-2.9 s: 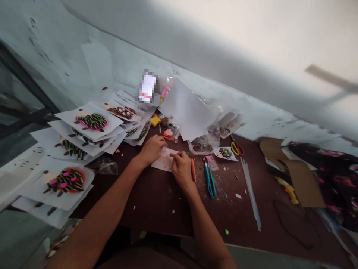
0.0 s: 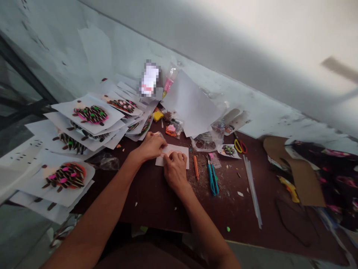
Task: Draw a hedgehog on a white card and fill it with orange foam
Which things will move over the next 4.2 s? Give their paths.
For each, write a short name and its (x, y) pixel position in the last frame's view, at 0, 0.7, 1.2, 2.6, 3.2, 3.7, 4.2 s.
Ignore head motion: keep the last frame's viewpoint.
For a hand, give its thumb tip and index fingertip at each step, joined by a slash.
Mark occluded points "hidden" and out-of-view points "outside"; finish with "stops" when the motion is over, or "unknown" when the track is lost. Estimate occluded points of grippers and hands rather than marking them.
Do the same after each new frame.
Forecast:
left hand: (160, 147)/(166, 149) (158, 148)/(166, 149) (163, 154)/(166, 150) (160, 155)/(166, 150) stops
right hand: (165, 160)/(164, 157) (174, 157)/(171, 155) (170, 158)/(169, 154) (167, 162)/(163, 159) (166, 161)/(164, 157) (169, 162)/(164, 154) (164, 161)/(160, 154)

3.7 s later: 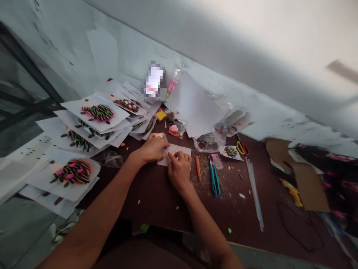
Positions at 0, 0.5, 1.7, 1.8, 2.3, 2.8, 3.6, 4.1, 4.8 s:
small clear packet of pale orange foam: (159, 135) (159, 136) (163, 138) (166, 137) (175, 144) (174, 148) (175, 148) (177, 150) (178, 150)
left hand: (163, 154)/(170, 149) (162, 153)/(170, 149) (162, 136)/(166, 134) (163, 135)/(169, 131) (177, 149)/(180, 138) (177, 153)/(182, 143) (178, 150)/(179, 147) (177, 154)/(181, 147) (180, 150)/(180, 149)
right hand: (171, 161)/(167, 153) (167, 161)/(162, 153) (188, 150)/(185, 154) (187, 150)/(184, 154) (183, 151)/(180, 152) (185, 151)/(181, 151) (181, 154)/(180, 158) (184, 155)/(182, 159) (180, 155)/(182, 154)

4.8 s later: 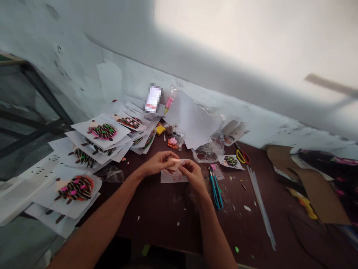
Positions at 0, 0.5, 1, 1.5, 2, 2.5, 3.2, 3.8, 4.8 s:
small clear packet of pale orange foam: (176, 162) (174, 164) (175, 164) (175, 163) (172, 164) (172, 164) (167, 159) (162, 151) (161, 151)
left hand: (177, 162)/(178, 161) (177, 162)/(176, 160) (178, 165)/(179, 162) (178, 160)/(178, 158) (178, 161)/(175, 161) (179, 163)/(176, 161) (175, 157)/(170, 156) (164, 151)/(166, 152) (163, 161)/(164, 164)
right hand: (178, 167)/(181, 166) (183, 164)/(183, 165) (180, 167)/(179, 169) (182, 166)/(179, 166) (176, 165)/(175, 163) (176, 165)/(174, 165) (177, 164)/(174, 166) (168, 169)/(168, 172) (164, 175)/(164, 172)

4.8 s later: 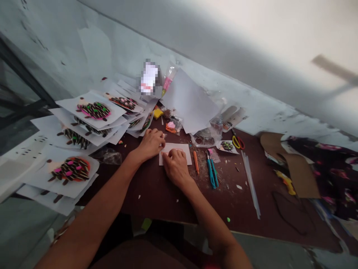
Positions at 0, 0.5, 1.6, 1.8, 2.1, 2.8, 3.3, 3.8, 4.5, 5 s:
left hand: (162, 145)/(163, 148) (160, 147)/(163, 150) (156, 147)/(163, 150) (156, 146)/(163, 149) (160, 153)/(163, 150) (160, 157)/(162, 149) stops
right hand: (164, 158)/(163, 155) (158, 160)/(160, 152) (159, 157)/(160, 151) (165, 155)/(163, 154) (163, 158)/(162, 156) (166, 158)/(162, 153) (167, 160)/(161, 156) (171, 160)/(164, 154) (173, 161)/(167, 157) (173, 161)/(169, 160)

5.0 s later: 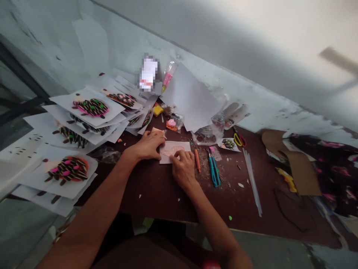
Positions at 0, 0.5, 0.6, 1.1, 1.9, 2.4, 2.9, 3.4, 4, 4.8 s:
right hand: (174, 159)/(169, 159) (168, 163)/(163, 156) (168, 164)/(163, 157) (167, 164)/(161, 158) (170, 163)/(164, 158) (168, 163)/(165, 159) (175, 160)/(170, 157) (172, 162)/(167, 160) (169, 158)/(166, 154) (169, 156)/(166, 152)

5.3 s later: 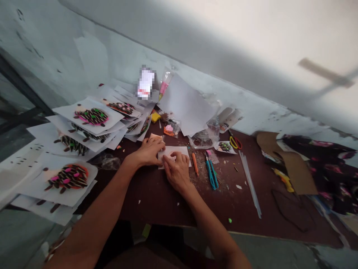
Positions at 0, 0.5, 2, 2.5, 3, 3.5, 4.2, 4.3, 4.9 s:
right hand: (164, 162)/(162, 157) (176, 159)/(174, 158) (165, 165)/(162, 157) (164, 164)/(159, 157) (166, 162)/(159, 153) (164, 165)/(157, 158) (165, 162)/(161, 153) (165, 163)/(159, 154) (163, 163)/(158, 155)

